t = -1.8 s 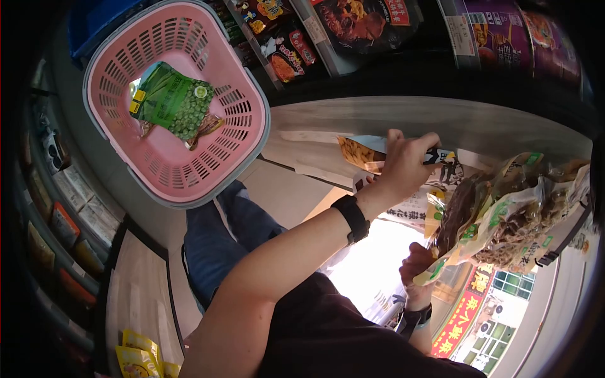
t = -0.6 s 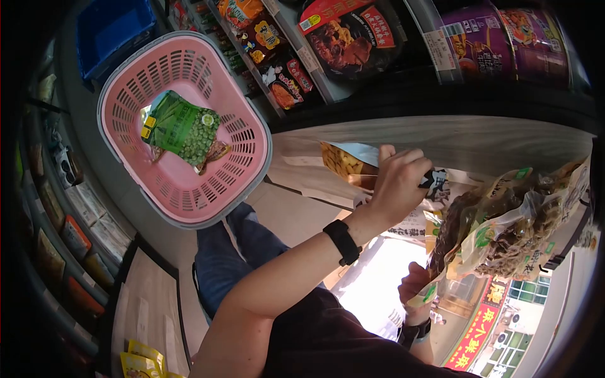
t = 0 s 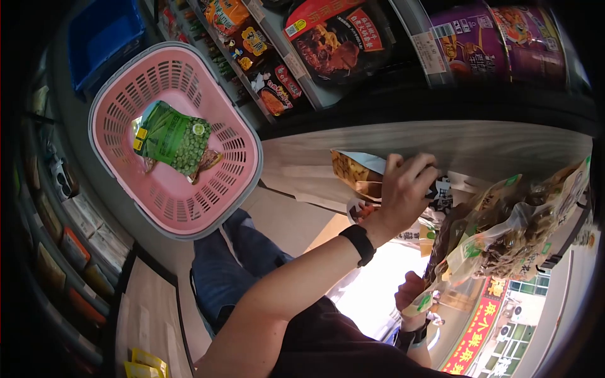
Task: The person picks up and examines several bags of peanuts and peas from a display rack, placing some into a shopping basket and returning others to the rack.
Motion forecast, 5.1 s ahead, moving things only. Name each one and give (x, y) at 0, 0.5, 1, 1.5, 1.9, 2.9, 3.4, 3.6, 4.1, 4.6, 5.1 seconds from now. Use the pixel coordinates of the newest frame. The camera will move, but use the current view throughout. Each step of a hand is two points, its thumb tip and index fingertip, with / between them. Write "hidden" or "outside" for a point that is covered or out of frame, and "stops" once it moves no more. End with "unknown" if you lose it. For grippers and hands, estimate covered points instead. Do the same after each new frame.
light blue and orange snack bag: (378, 176) (378, 177) (369, 181) (333, 179) (371, 191) (371, 183) (373, 183) (373, 182) (365, 169) (366, 169) (336, 148)
beige braised peanut bag: (454, 241) (453, 231) (453, 231) (445, 231) (449, 240) (444, 245) (444, 244) (444, 243) (444, 231) (444, 227) (408, 179)
left hand: (427, 186)/(434, 177) (429, 191)/(437, 186) (428, 188)/(426, 181) (402, 186)/(396, 177) (433, 194)/(426, 185) (417, 193)/(426, 179) (422, 193)/(426, 182) (421, 195)/(425, 183) (418, 183)/(421, 179) (415, 181)/(417, 176) (380, 160)/(379, 161)
right hand: (428, 281)/(413, 274) (422, 279)/(410, 270) (421, 277)/(409, 269) (414, 272)/(403, 265) (422, 275)/(411, 282) (419, 281)/(405, 271) (413, 276)/(408, 281) (415, 275)/(408, 281) (412, 267)/(406, 276) (409, 262)/(401, 271) (389, 207)/(384, 193)

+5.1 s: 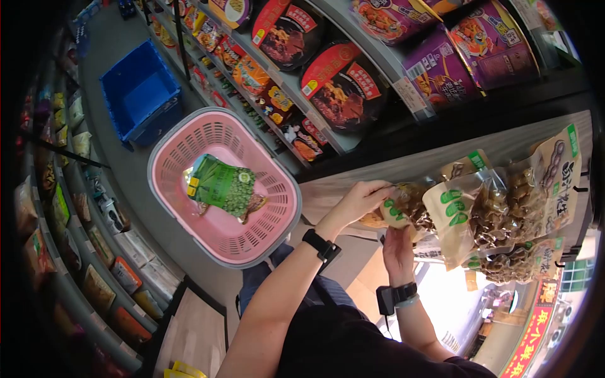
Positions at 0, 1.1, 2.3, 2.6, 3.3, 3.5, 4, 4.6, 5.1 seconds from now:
green bag of peas: (221, 185) (224, 181) (353, 296) (344, 308) (353, 295) (354, 293) (369, 273) (429, 306) (444, 322)
yellow five-spice peanut bag: hidden hidden (210, 179) (213, 180) (240, 190) (243, 186) (232, 213) (396, 310) (427, 332)
yellow five-spice peanut bag: hidden hidden (243, 196) (243, 196) (253, 193) (254, 191) (255, 198) (409, 290) (426, 299)
beige braised peanut bag: (416, 203) (413, 189) stops
left hand: (390, 192)/(392, 191) (220, 186)/(214, 179) (211, 207)/(201, 196) (210, 185)/(202, 195) (242, 198)/(240, 197) (244, 193)/(240, 189) (208, 216)/(217, 191) (389, 310)/(394, 289) (416, 329)/(427, 313)
right hand: (408, 230)/(403, 218) (367, 290)/(364, 289) (363, 305)/(363, 302) (356, 316)/(358, 313) (362, 306)/(361, 302) (368, 305)/(362, 297) (387, 282)/(378, 270) (417, 307)/(413, 295) (429, 322)/(435, 314)

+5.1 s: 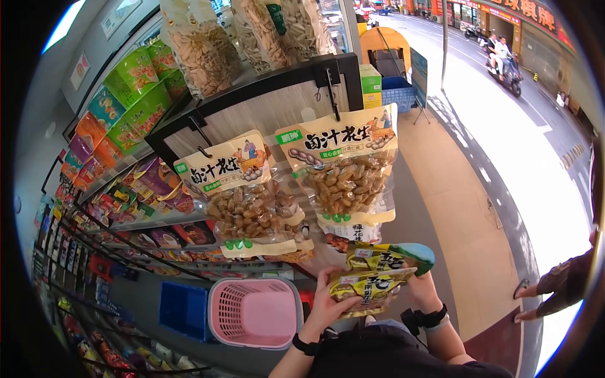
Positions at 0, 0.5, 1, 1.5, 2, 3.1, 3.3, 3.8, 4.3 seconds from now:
green bag of peas: (408, 257) (416, 268) (387, 283) (376, 284) (377, 272) (370, 291) (369, 291) (367, 289) (374, 288)
yellow five-spice peanut bag: (369, 290) (242, 232) (220, 192) (215, 193) (228, 201) (219, 194) stops
yellow five-spice peanut bag: (376, 259) (388, 285) (361, 302) (352, 304) (347, 296) (342, 184) (342, 173) (352, 172) (337, 163)
left hand: (357, 296)/(351, 279) (201, 242)/(199, 224) (174, 190)/(185, 186) (171, 189)/(186, 192) (189, 202)/(199, 197) (294, 167)/(301, 155) (300, 151)/(304, 141) (307, 148)/(314, 142) (327, 268)/(303, 245)
right hand: (404, 268)/(401, 258) (411, 278)/(409, 270) (382, 291)/(381, 288) (371, 293)/(369, 286) (367, 285)/(366, 272) (405, 271)/(390, 267) unknown

